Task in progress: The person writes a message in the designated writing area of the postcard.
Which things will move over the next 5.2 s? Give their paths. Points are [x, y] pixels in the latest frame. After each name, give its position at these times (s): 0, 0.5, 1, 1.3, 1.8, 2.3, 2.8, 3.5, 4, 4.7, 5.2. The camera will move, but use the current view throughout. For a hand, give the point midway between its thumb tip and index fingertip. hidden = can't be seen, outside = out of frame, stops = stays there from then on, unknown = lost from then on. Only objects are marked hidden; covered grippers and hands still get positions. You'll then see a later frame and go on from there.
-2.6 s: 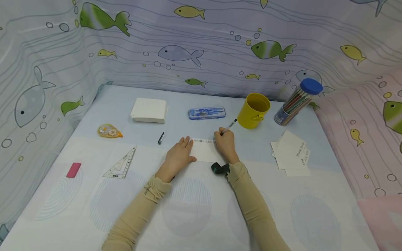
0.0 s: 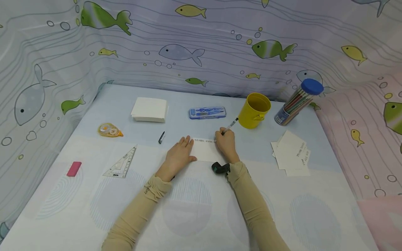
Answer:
clear pen with black grip: [228, 128] [227, 128] [227, 128] [226, 127] [229, 129] [228, 128] [227, 128] [232, 129] [236, 131] [241, 132] [243, 133]
right hand: [217, 136] [217, 136] [217, 135] [217, 136] [219, 136] [218, 136] [218, 136] [220, 135] [220, 133] [225, 130] [227, 128]

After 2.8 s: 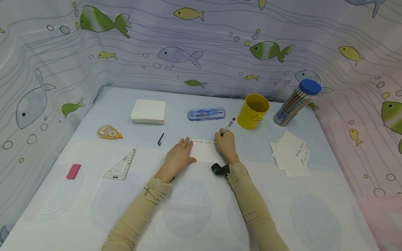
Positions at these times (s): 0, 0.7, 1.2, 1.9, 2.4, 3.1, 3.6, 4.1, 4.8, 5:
clear pen with black grip: [226, 129] [231, 130] [235, 132] [240, 133] [242, 133] [242, 134] [243, 133] [243, 134] [241, 134] [237, 133]
pen cap with black clip: [161, 139] [161, 139] [161, 139] [161, 139] [161, 139] [161, 139] [161, 139] [161, 138] [168, 138] [173, 137]
right hand: [217, 137] [219, 136] [220, 134] [224, 131] [226, 129] [227, 129] [228, 128] [229, 129] [226, 130] [222, 131]

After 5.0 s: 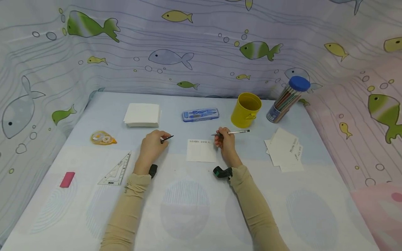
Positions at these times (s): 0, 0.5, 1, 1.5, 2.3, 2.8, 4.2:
clear pen with black grip: [231, 132] [231, 133] [230, 134] [227, 137] [222, 137] [219, 138] [218, 137]
pen cap with black clip: [167, 139] [178, 133] [189, 131] [198, 135] [202, 136] stops
left hand: [164, 139] [177, 134] [188, 133] [197, 136] [200, 134] [198, 139] [204, 138]
right hand: [216, 131] [216, 130] [214, 129] [213, 134] [209, 135] stops

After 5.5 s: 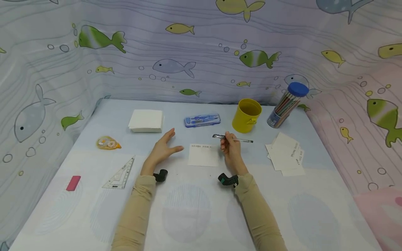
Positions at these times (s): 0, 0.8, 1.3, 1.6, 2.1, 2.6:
clear pen with black grip: [233, 139] [247, 144] [242, 149] [237, 151] [235, 153] [234, 156]
pen cap with black clip: [218, 136] [232, 137] [233, 139] stops
left hand: [175, 138] [173, 150] [174, 152] [176, 152] unknown
right hand: [223, 136] [235, 136] [230, 142] [229, 145] stops

